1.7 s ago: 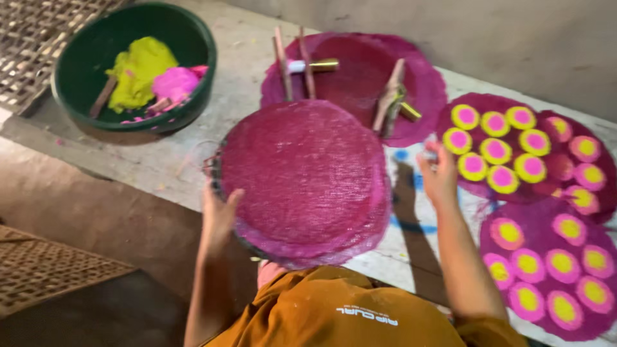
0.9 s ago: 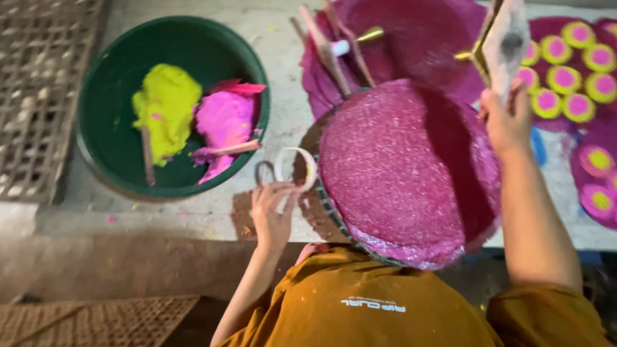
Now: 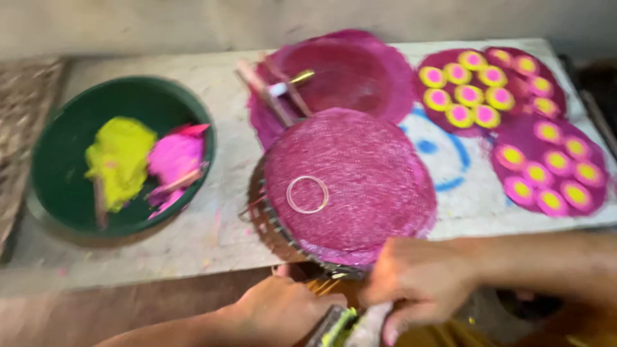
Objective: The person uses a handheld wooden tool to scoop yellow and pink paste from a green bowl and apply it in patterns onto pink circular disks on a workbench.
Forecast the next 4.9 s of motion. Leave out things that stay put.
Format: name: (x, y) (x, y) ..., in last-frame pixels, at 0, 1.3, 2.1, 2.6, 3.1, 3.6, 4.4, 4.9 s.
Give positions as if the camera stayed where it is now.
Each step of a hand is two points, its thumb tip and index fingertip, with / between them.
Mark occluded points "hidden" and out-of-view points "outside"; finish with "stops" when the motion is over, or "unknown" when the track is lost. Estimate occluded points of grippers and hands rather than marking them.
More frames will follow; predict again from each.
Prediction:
wooden dough press with brass nozzle and yellow paste: (349, 328) (28, 185) (6, 183) (28, 190) (41, 194) (34, 189) outside (3, 154)
flat wooden spatula with yellow paste: (100, 202) hidden (131, 201) (73, 174) (8, 190) (4, 188) outside (79, 157)
left hand: (324, 322)/(340, 308) (49, 193)/(30, 187) (25, 184)/outside (48, 198)/(17, 173) (62, 213)/(26, 176) (50, 205)/(23, 176) outside (24, 171)/outside
right hand: outside/(393, 305) (129, 199)/(134, 193) (159, 205)/(144, 198) (70, 163)/(88, 164) (30, 180)/(23, 165) (19, 189)/(17, 172) (8, 160)/outside (91, 174)/(85, 162)

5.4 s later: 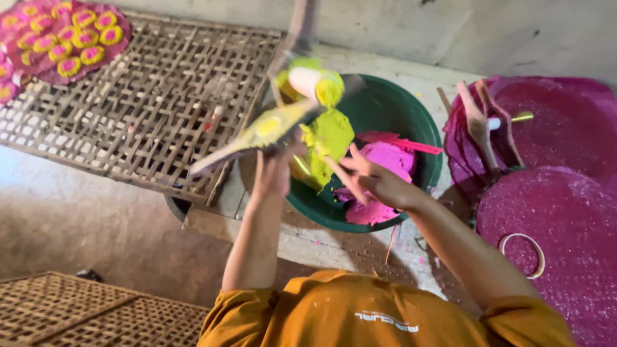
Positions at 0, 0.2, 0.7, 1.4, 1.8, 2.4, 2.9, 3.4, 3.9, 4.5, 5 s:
wooden dough press with brass nozzle and yellow paste: (284, 108) (412, 172) (560, 310) outside (607, 268) (592, 255) (574, 255) outside outside outside outside
thin pale ring mold: (521, 256) (521, 256) (521, 256) (521, 256) (521, 256) (521, 256) (521, 256) (521, 256) (525, 261) (530, 216) (527, 235)
flat wooden spatula with yellow paste: (343, 177) (354, 184) (386, 202) stops
left hand: (297, 153)/(294, 135) (391, 217)/(406, 203) (511, 305)/(519, 282) outside (532, 198)/(545, 196) (516, 188)/(531, 191) (507, 181)/(521, 190) (554, 241)/(543, 199) (523, 284)/(536, 234) (519, 229)/(517, 181) (511, 264)/(518, 256)
right hand: (351, 171)/(351, 143) (469, 171)/(450, 113) outside outside outside/(602, 304) outside/(605, 302) (612, 275)/(590, 305) outside outside outside outside

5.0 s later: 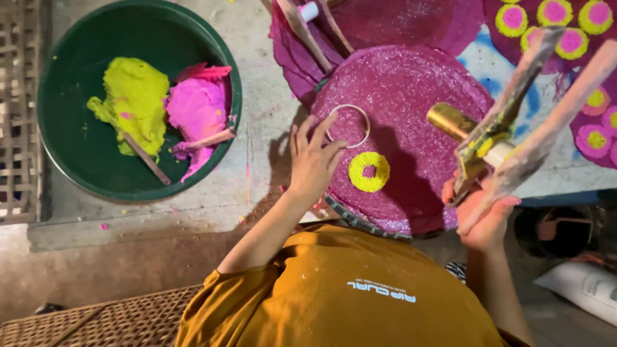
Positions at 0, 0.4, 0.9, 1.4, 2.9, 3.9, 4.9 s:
wooden dough press with brass nozzle and yellow paste: (496, 152) (389, 149) (349, 113) (356, 103) (531, 147) (336, 300) (125, 153)
thin pale ring mold: (348, 126) (341, 136) (341, 136) (341, 136) (367, 103) (398, 77) (398, 77)
left hand: (341, 162)/(345, 151) (306, 97)/(346, 73) (258, 65)/(281, 77) (274, 51)/(290, 66) (371, 136)/(367, 72) (305, 280)/(325, 262) (131, 195)/(139, 183)
right hand: (522, 209)/(472, 164) (437, 160)/(406, 183) (380, 118)/(399, 156) (382, 111)/(391, 126) (556, 188)/(497, 162) (375, 331)/(386, 280) (81, 175)/(56, 185)

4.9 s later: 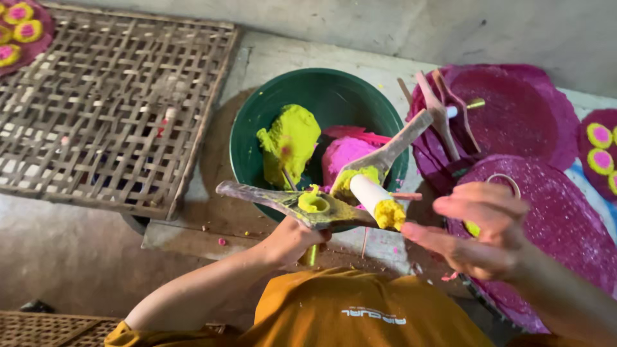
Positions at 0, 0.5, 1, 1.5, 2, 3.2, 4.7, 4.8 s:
wooden dough press with brass nozzle and yellow paste: (333, 198) (325, 197) (288, 182) (227, 157) (221, 159) (302, 176) (275, 172) (282, 172)
flat wooden spatula with yellow paste: (288, 177) (288, 177) (288, 177) (288, 177) (299, 177) (340, 173) (328, 180) (321, 177)
left hand: (324, 236)/(334, 227) (321, 234)/(327, 224) (301, 207)/(300, 191) (237, 158)/(216, 135) (242, 167)/(217, 151) (310, 199)/(302, 164) (281, 184)/(265, 151) (282, 183)/(264, 143)
right hand: (415, 229)/(409, 233) (392, 207)/(375, 207) (332, 195)/(335, 179) (312, 162)/(291, 147) (315, 185)/(304, 175) (380, 183)/(364, 174) (384, 202)/(376, 187) (377, 195)/(366, 179)

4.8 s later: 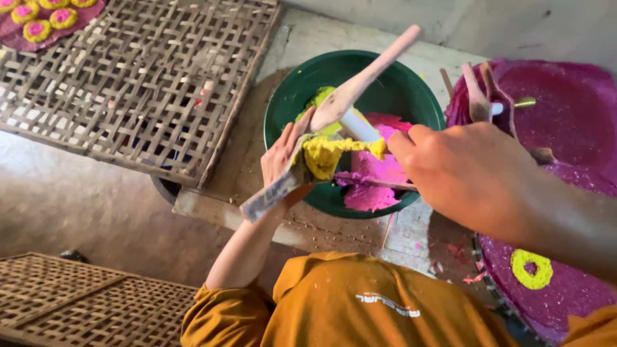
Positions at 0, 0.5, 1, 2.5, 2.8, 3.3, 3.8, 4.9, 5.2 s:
wooden dough press with brass nozzle and yellow paste: (321, 145) (317, 145) (284, 120) (495, 305) (585, 297) outside outside (583, 232) (583, 239)
flat wooden spatula with yellow paste: (366, 147) (346, 164) (331, 183) (351, 182) stops
round tray covered with magenta mesh: (559, 255) (559, 255) (559, 255) (559, 255) (559, 255) (544, 247) (561, 246) (548, 250) (548, 250)
left hand: (320, 156)/(307, 114) (325, 153)/(304, 124) (309, 138)/(284, 112) (458, 299)/(452, 283) (575, 321)/(581, 307) (514, 182)/(503, 176) (509, 257)/(512, 222) (525, 156)/(545, 168) (515, 168)/(531, 177)
right hand: (422, 170)/(411, 153) (381, 180)/(380, 171) (355, 195)/(347, 179) outside/(608, 341) (608, 336)/outside outside outside outside/(579, 280) (611, 257)/(593, 294)

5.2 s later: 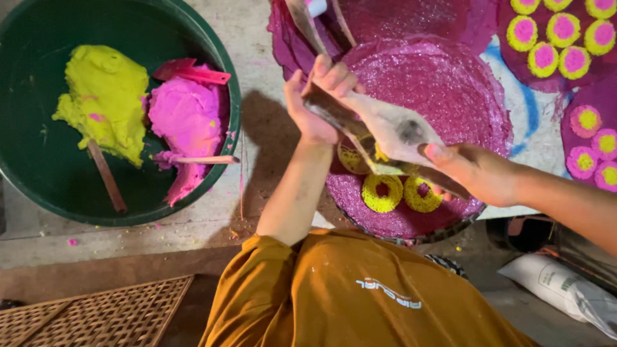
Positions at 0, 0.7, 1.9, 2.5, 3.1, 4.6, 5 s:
wooden dough press with brass nozzle and yellow paste: (393, 135) (385, 137) (470, 113) (393, 71) (383, 65) (605, 190) (440, 224)
thin pale ring mold: (357, 154) (357, 154) (377, 94) (373, 93) (373, 93) (439, 117) (473, 166)
left hand: (294, 72)/(316, 77) (299, 67)/(320, 74) (401, 63)/(409, 37) outside/(332, 15) outside/(320, 14) (432, 145)/(424, 128) (448, 237)/(461, 196)
right hand: (427, 146)/(429, 187) (426, 149)/(433, 185) (519, 140)/(462, 161) (423, 80)/(435, 124) (406, 78)/(403, 88) outside/(564, 198) (487, 269)/(487, 218)

